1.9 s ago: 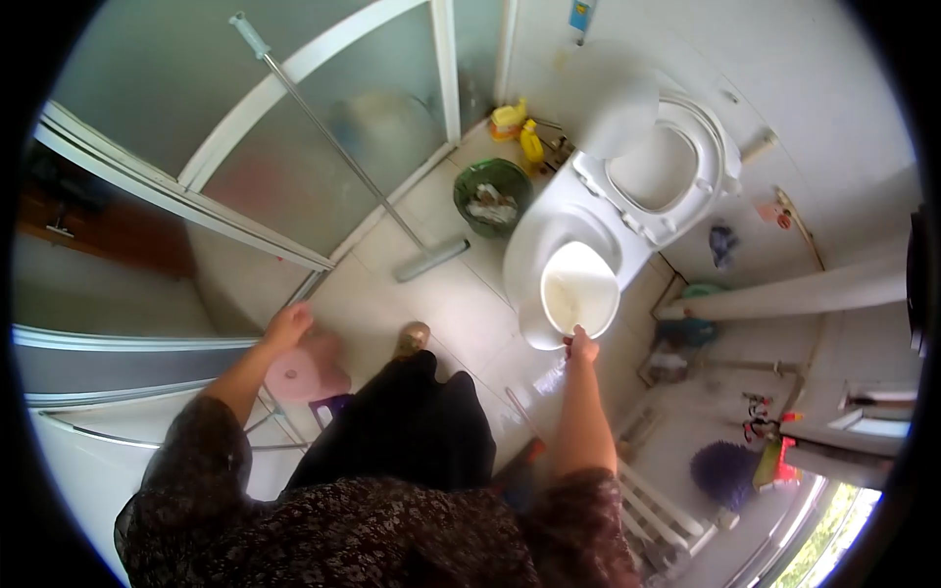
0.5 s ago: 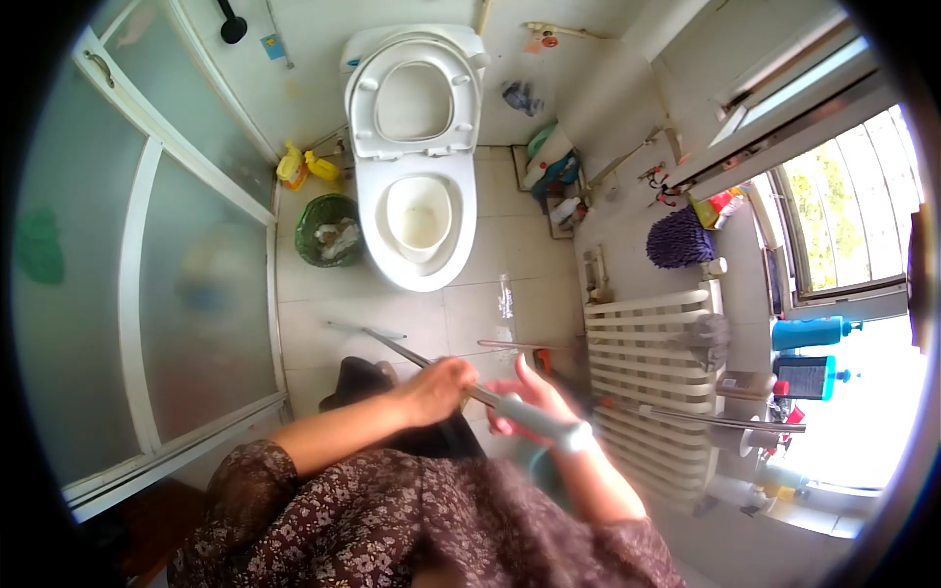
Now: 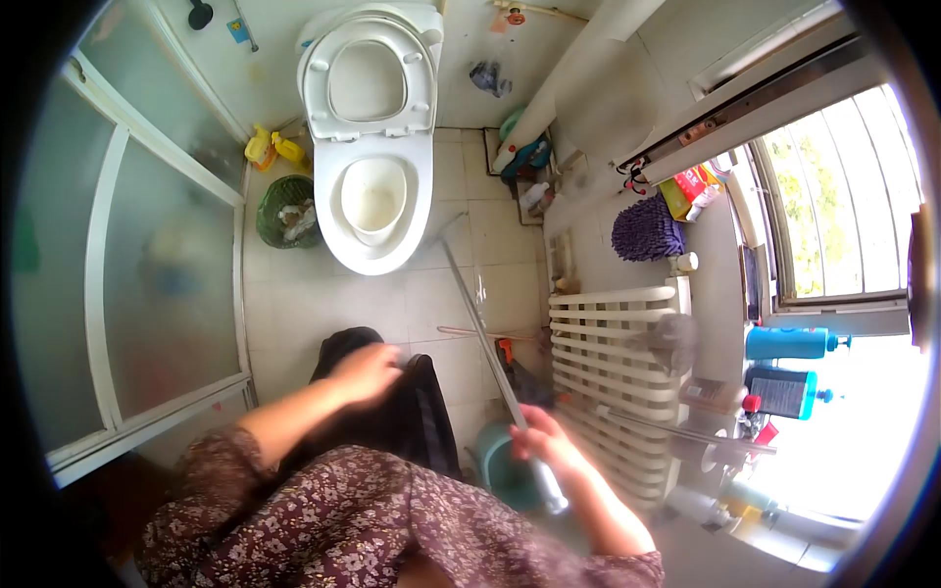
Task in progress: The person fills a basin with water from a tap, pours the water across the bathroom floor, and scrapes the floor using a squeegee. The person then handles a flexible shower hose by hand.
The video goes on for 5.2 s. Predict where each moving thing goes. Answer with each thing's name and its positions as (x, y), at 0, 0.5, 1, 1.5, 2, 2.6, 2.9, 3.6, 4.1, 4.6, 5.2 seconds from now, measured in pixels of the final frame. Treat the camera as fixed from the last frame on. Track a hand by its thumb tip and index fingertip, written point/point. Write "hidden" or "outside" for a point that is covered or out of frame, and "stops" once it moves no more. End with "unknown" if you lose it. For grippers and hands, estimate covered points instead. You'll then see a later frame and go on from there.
long-handled gray floor squeegee: (484, 338) (484, 212) (485, 231) (505, 287) (489, 212) (516, 347) (505, 247) (491, 378) (494, 345) (467, 458) (458, 314)
left hand: (391, 372)/(391, 353) (288, 468)/(287, 468) (306, 474)/(307, 478) (304, 466)/(306, 470) (299, 467)/(302, 471) (311, 437)/(310, 433) (307, 447)/(305, 441) (256, 434)/(258, 437) (232, 420)/(233, 422) (242, 424)/(243, 424) (241, 435)/(241, 435)
right hand: (518, 433)/(513, 408) (492, 250)/(489, 245) (505, 301)/(511, 302) (551, 397)/(554, 392) (517, 277)/(521, 268) (564, 461)/(567, 446) (549, 338)/(552, 325) (512, 485)/(521, 477) (509, 425)/(514, 423) (469, 548)/(476, 546) (480, 412)/(490, 400)

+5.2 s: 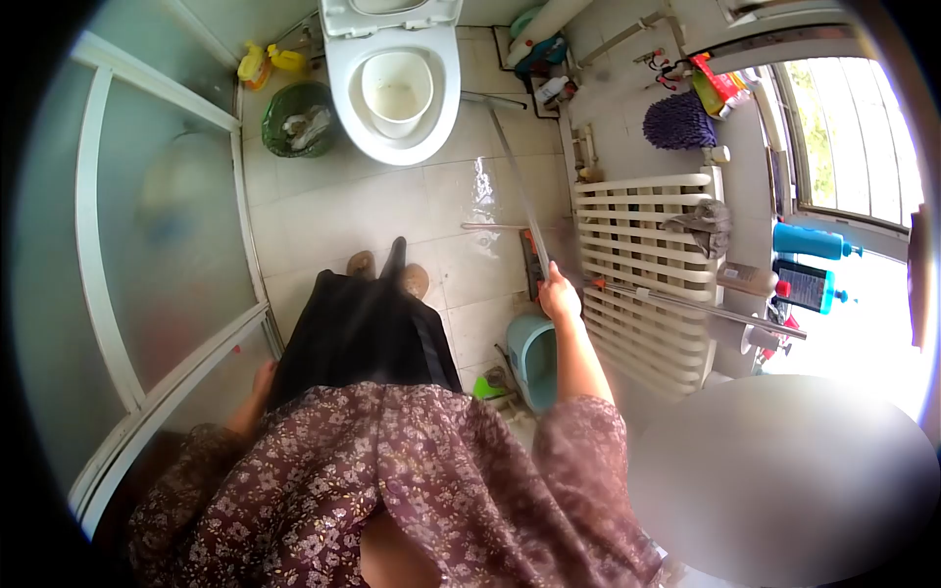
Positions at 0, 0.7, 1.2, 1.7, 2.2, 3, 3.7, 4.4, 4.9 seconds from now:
long-handled gray floor squeegee: (520, 188) (527, 347) (493, 246) (495, 302) (352, 239) (228, 245) (293, 236) (305, 242) (346, 331)
left hand: (281, 367)/(280, 367) (285, 373)/(284, 376) (281, 384)/(281, 383) (313, 402)/(317, 409) (323, 420)/(326, 424) (304, 443)/(306, 442) (365, 450)/(371, 449) (426, 452)/(429, 449) (440, 465)/(444, 463)
right hand: (545, 291)/(551, 278) (577, 467)/(580, 452) (561, 362)/(564, 341) (602, 420)/(600, 403) (478, 311)/(473, 295) (267, 257)/(253, 272) (355, 256)/(361, 254) (375, 258)/(370, 245) (442, 338)/(429, 325)

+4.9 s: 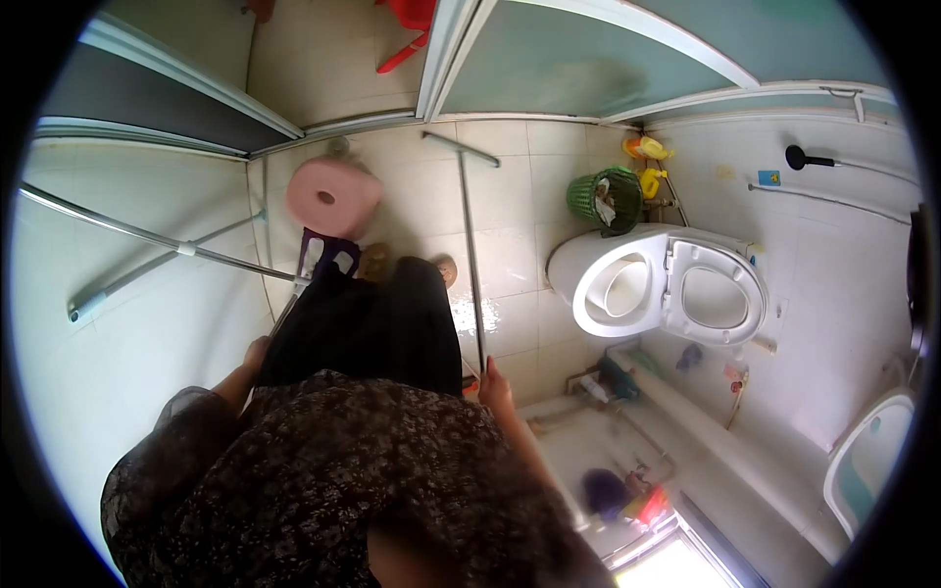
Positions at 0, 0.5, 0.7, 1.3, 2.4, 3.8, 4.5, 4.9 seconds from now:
long-handled gray floor squeegee: (473, 265) (447, 247) (454, 242) (502, 333) (513, 362) (567, 313) (587, 294) (591, 290)
left hand: (274, 345)/(273, 347) (267, 342)/(266, 340) (265, 341)/(265, 339) (267, 342)/(266, 339) (271, 340)/(268, 337) (282, 348)/(274, 341) (276, 347)/(266, 338) (255, 361)/(249, 354)
right hand: (483, 373)/(489, 357) (468, 377)/(474, 359) (480, 361)/(487, 345) (508, 459)/(511, 456) (490, 474)/(493, 470) (545, 331)/(543, 338) (557, 335)/(560, 336) (569, 327)/(578, 319)

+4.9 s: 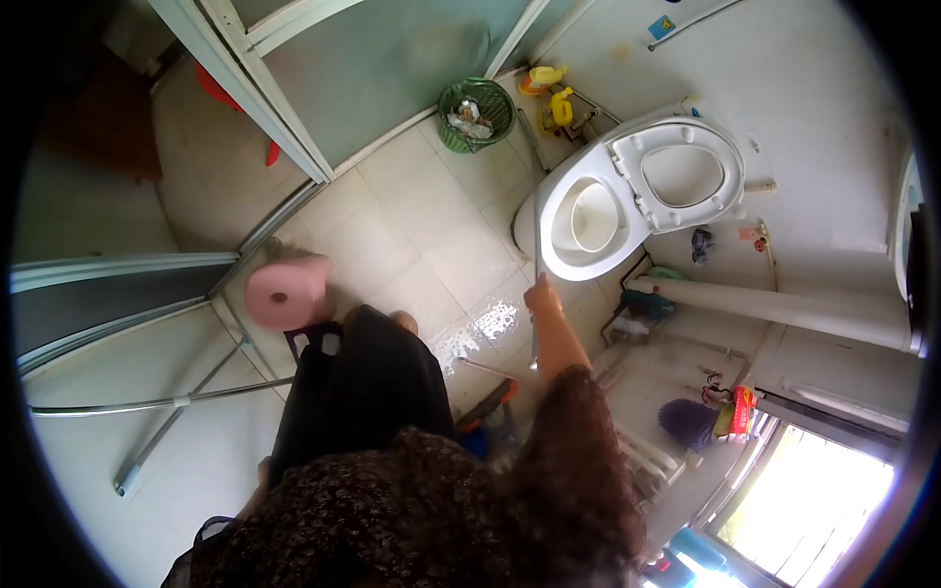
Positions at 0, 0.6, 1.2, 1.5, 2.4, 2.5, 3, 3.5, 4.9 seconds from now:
long-handled gray floor squeegee: (538, 243) (490, 316) (506, 291) (516, 271) (525, 320) (525, 333) (564, 383) (519, 419) (469, 443)
left hand: (286, 466)/(278, 462) (285, 448)/(277, 448) (284, 445)/(277, 443) (283, 451)/(275, 448) (285, 430)/(278, 425) (289, 423)/(283, 419) (288, 403)/(283, 399) (284, 308)/(278, 311) (364, 182)/(354, 184)
right hand: (536, 290)/(543, 277) (499, 442)/(512, 415) (527, 406)/(533, 377) (528, 367)/(535, 341) (548, 425)/(552, 409) (549, 443)/(553, 428) (563, 498)/(567, 489) (517, 534)/(520, 531) (399, 540)/(412, 537)

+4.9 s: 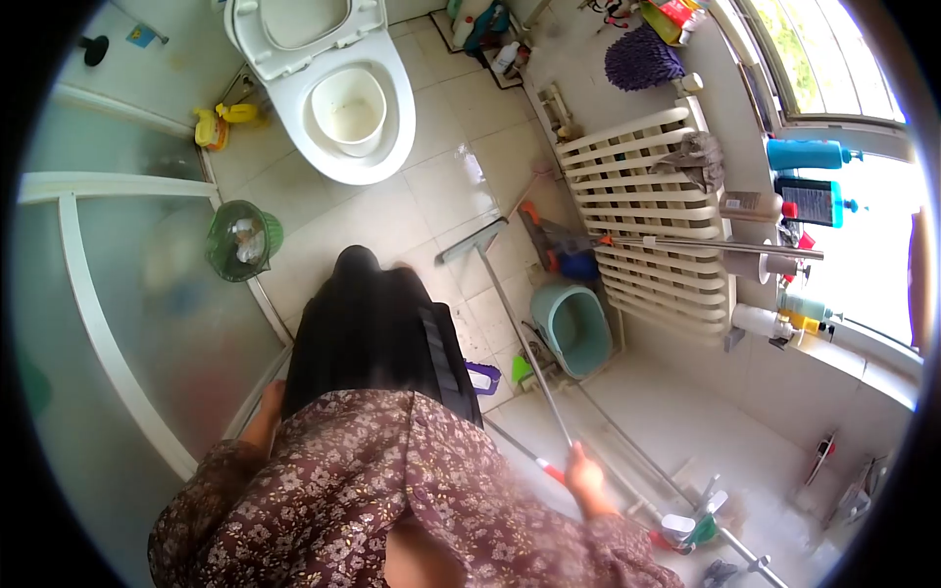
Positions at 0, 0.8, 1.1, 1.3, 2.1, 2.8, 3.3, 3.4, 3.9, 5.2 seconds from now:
long-handled gray floor squeegee: (526, 345) (522, 278) (519, 282) (515, 283) (509, 197) (522, 315) (500, 190) (498, 204) (508, 383) (517, 443)
left hand: (282, 383)/(284, 387) (222, 367)/(224, 366) (221, 343)/(222, 343) (220, 333)/(221, 336) (224, 333)/(224, 338) (229, 330)/(229, 334) (229, 334)/(230, 338) (228, 331)/(229, 336) (223, 308)/(223, 312) (246, 359)/(246, 359)
right hand: (570, 457)/(578, 441) (511, 370)/(519, 365) (495, 376)/(503, 370) (495, 354)/(490, 350) (514, 289)/(518, 290) (548, 429)/(554, 422) (530, 285)/(536, 282) (527, 304)/(534, 298) (519, 490)/(527, 482) (524, 529)/(528, 527)

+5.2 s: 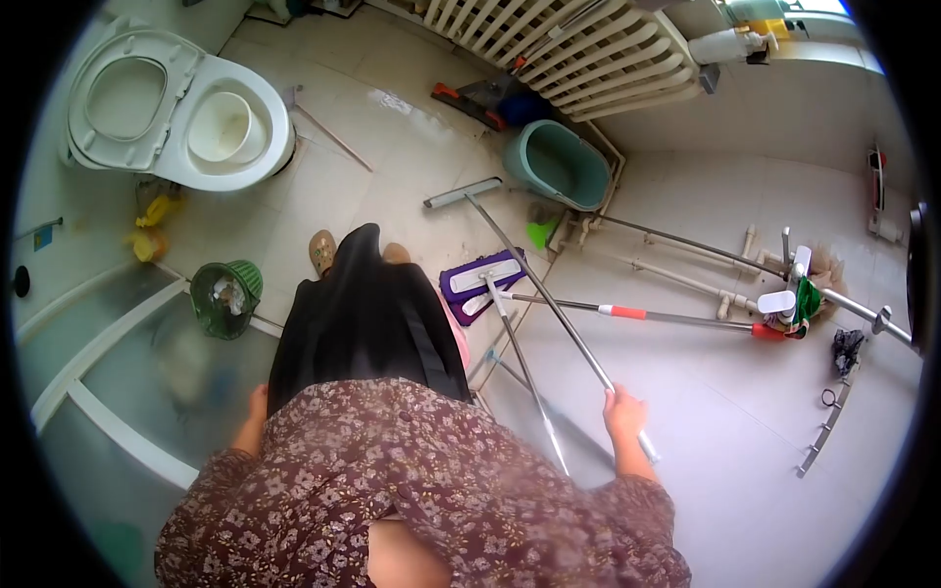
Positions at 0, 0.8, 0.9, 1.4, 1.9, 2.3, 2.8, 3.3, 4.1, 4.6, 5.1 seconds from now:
long-handled gray floor squeegee: (550, 298) (488, 215) (511, 241) (495, 268) (412, 225) (495, 252) (508, 276) (340, 266) (565, 319) (632, 254) (617, 192)
left hand: (270, 385)/(272, 385) (270, 386)/(272, 388) (272, 386)/(274, 389) (283, 388)/(284, 393) (293, 398)/(294, 399) (301, 408)/(303, 409) (300, 404)/(302, 405) (284, 409)/(287, 410) (258, 384)/(261, 385) (373, 252)/(371, 238) (607, 181)/(587, 189)
right hand: (612, 390)/(617, 385) (574, 305)/(577, 296) (592, 338)/(596, 327) (596, 375)/(609, 381) (500, 270)/(515, 273) (592, 322)/(604, 324) (620, 378)/(629, 384) (446, 285)/(467, 286) (624, 383)/(632, 394) (649, 268)/(650, 276) (631, 244)/(639, 244)

